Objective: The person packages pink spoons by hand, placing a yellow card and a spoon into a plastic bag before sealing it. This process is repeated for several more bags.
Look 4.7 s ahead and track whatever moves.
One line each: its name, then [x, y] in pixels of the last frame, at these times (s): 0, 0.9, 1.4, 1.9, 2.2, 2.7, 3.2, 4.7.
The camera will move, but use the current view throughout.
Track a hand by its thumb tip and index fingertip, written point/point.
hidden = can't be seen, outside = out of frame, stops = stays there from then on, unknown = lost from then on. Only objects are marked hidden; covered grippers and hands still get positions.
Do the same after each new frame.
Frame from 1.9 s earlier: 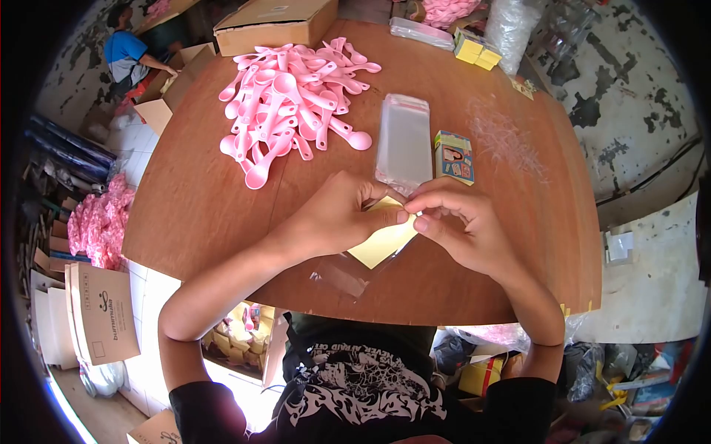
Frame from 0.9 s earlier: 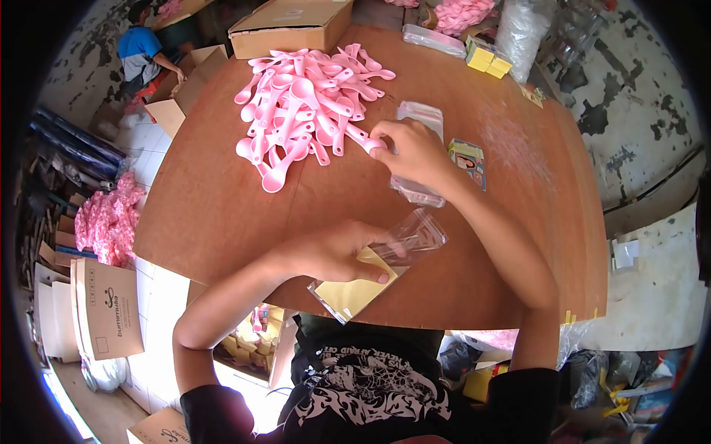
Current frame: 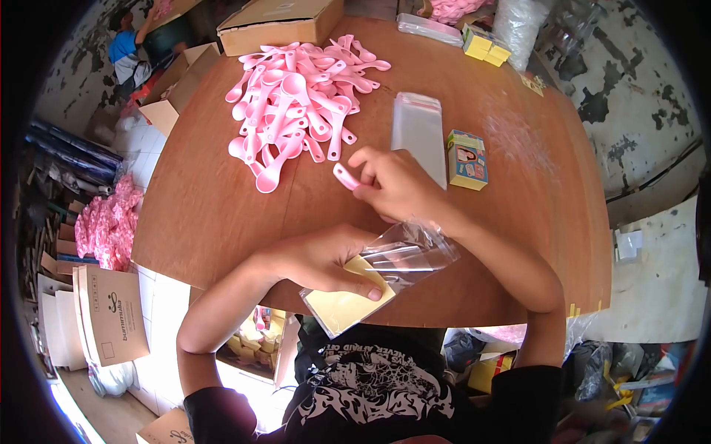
yellow card: [348, 297] [365, 272] [362, 286] [355, 287] [383, 257] [415, 274] [370, 302] [386, 268]
clear plastic bag: [381, 275] [379, 254] [373, 258] [367, 262] [403, 227] [430, 239] [381, 280] [393, 237]
pink plastic spoon: [355, 184] [429, 174] [402, 191] [385, 232] [415, 214] [429, 264] [393, 277] [403, 235]
left hand: [378, 295]/[404, 265] [399, 255]/[407, 220] [394, 215]/[405, 217] [378, 199]/[403, 219] [378, 205]/[391, 177] [364, 205]/[388, 181] [398, 232]/[410, 218] [381, 195]/[388, 176]
right hand: [360, 185]/[356, 165] [434, 162]/[454, 118] [405, 183]/[421, 141] [398, 208]/[393, 198] [441, 168]/[440, 147] [454, 187]/[451, 154] [413, 220]/[416, 214] [450, 193]/[444, 178]

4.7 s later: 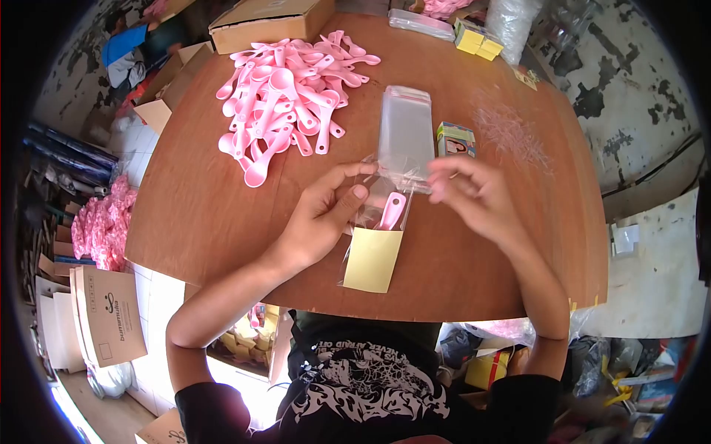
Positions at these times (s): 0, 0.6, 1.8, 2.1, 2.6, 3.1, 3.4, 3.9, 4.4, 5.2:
yellow card: [372, 260] hidden [388, 260] [393, 253] [408, 247] [411, 254] [399, 254] [389, 252] [387, 254] [316, 368]
clear plastic bag: [379, 228] hidden [391, 238] [396, 234] [412, 223] [411, 232] [399, 230] [390, 236] [388, 239] [324, 361]
pink plastic spoon: [388, 225] hidden [395, 226] [400, 220] [413, 216] [413, 224] [399, 221] [391, 218] [390, 221] [327, 352]
left hand: [365, 185]/[374, 167] [348, 184]/[354, 140] [377, 203]/[381, 194] [385, 228]/[387, 196] [386, 247]/[395, 213] [395, 215]/[397, 184] [376, 194]/[379, 188] [366, 194]/[374, 189] [359, 195]/[372, 194] [322, 361]/[322, 347]
right hand: [437, 183]/[431, 168] [478, 136]/[476, 124] [415, 201]/[408, 191] [421, 196]/[414, 186] [429, 185]/[423, 182] [426, 187]/[419, 189] [420, 193]/[414, 188] [421, 197]/[412, 192] [422, 208]/[410, 203] [420, 223]/[419, 199]

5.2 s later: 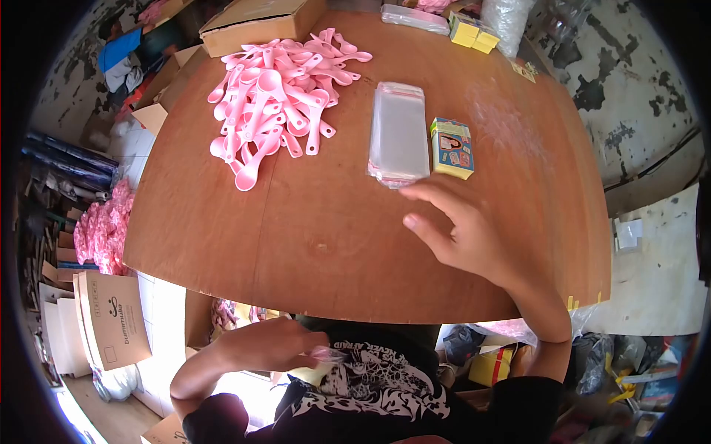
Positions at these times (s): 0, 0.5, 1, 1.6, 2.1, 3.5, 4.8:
yellow card: hidden [449, 132] [449, 132] [451, 147] [460, 140] [391, 234] [338, 239]
clear plastic bag: hidden [397, 134] [393, 155] [359, 174] [349, 178] [391, 233] [355, 219]
pink plastic spoon: [314, 122] [314, 122] [314, 122] [314, 122] [314, 122] [314, 122] [403, 117]
left hand: [315, 364]/[316, 350] [270, 325]/[269, 311] [354, 192]/[369, 165] [371, 157]/[372, 152] [359, 151]/[362, 164] [441, 191]/[441, 189] [367, 227]/[378, 197]
right hand: [410, 225]/[408, 199] [412, 176]/[415, 170] [406, 194]/[412, 193] [461, 166]/[460, 157] [483, 148]/[484, 140] [438, 214]/[425, 202] [409, 121]/[404, 105]

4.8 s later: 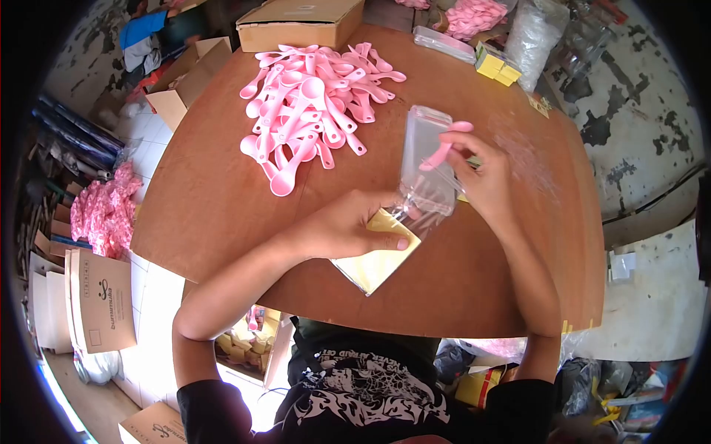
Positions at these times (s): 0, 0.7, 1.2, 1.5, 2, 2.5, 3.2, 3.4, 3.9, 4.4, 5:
yellow card: [377, 253] [391, 248] [383, 261] [383, 259] [373, 275] [370, 278] [391, 270] [389, 257] [417, 272] [436, 250] [420, 262]
clear plastic bag: [393, 235] [405, 232] [396, 239] [395, 237] [389, 253] [387, 258] [411, 239] [403, 224] [430, 246] [444, 229] [428, 235]
pink plastic spoon: [446, 147] [463, 155] [438, 181] [424, 200] [410, 237] [410, 240] [416, 241] [410, 218] [441, 241] [452, 236] [434, 232]
left hand: [406, 244]/[416, 218] [412, 240]/[415, 210] [415, 224]/[423, 204] [405, 191]/[418, 209] [413, 209]/[420, 190] [411, 216]/[421, 192] [407, 216]/[425, 193] [394, 186]/[405, 161] [424, 220]/[419, 169] [432, 263]/[440, 191] [422, 214]/[426, 202]
right hand: [448, 150]/[446, 134] [463, 148]/[456, 146] [457, 149]/[453, 142] [439, 168]/[440, 164] [434, 197]/[439, 191] [434, 202]/[438, 193] [500, 187]/[504, 187] [563, 160]/[561, 154] [449, 217]/[447, 202] [472, 196]/[466, 197] [452, 219]/[446, 212]

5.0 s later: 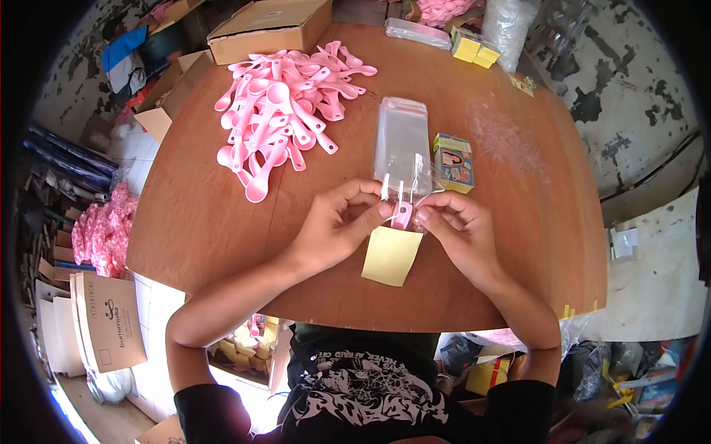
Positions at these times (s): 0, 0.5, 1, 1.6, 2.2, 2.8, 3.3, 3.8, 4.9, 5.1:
yellow card: [391, 256] [390, 251] [388, 254] [323, 359] hidden hidden hidden hidden hidden hidden
clear plastic bag: [398, 228] [393, 236] [391, 241] [339, 354] hidden hidden hidden hidden hidden hidden
pink plastic spoon: [399, 224] [397, 222] [394, 226] [338, 349] hidden hidden hidden hidden hidden hidden
yellow card: [454, 164] [454, 164] [454, 164] [454, 164] [454, 164] [454, 164] [453, 165] [422, 173] [388, 229] [377, 253]
clear plastic bag: hidden hidden hidden hidden [400, 152] [405, 172] [358, 200] [362, 243] [370, 244] [371, 254]
left hand: [388, 206]/[393, 194] [371, 201]/[382, 196] [367, 205]/[377, 204] [320, 360]/[348, 342] [303, 365]/[304, 346] [400, 230]/[404, 219] [371, 167]/[371, 147] [390, 210]/[395, 190] [412, 204]/[421, 193] [415, 202]/[427, 197]
right hand: [422, 209]/[416, 202] [427, 215]/[416, 211] [428, 223]/[413, 220] [437, 214]/[441, 192] [411, 182]/[414, 181] [433, 194]/[432, 189] [465, 182]/[463, 172] [469, 154]/[463, 153] [422, 215]/[417, 203] [418, 232]/[407, 217]

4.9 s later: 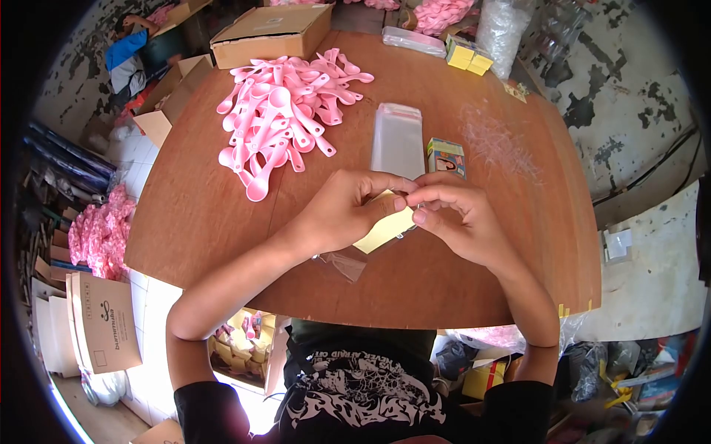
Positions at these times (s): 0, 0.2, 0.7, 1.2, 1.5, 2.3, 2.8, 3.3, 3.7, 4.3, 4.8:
yellow card: [383, 223] [374, 245] [357, 254] [335, 270] [338, 270] [349, 247] [348, 247] [391, 186] [409, 186] [362, 288] [361, 299]
clear plastic bag: [367, 239] [367, 247] [373, 235] [361, 250] [363, 249] [366, 226] [361, 225] [418, 168] [412, 166] [372, 264] [371, 277]
pink plastic spoon: hidden hidden hidden [325, 112] [327, 115] [418, 166] [392, 187] [430, 152] [398, 167] [365, 253] hidden
left hand: [406, 200]/[415, 191] [409, 197]/[421, 194] [382, 248]/[388, 222] [360, 268]/[378, 245] [364, 270]/[380, 246] [370, 242]/[378, 217] [370, 202]/[379, 215] [366, 199]/[367, 159] [353, 188]/[354, 151] [382, 220]/[396, 207] [373, 243]/[385, 231]
right hand: [416, 211]/[411, 199] [412, 227]/[402, 213] [410, 191]/[399, 187] [336, 112]/[338, 101] [336, 111]/[341, 107] [455, 134]/[446, 138] [404, 161]/[402, 160] [452, 136]/[446, 130] [433, 141]/[423, 133] [396, 208]/[394, 199] [397, 214]/[402, 215]

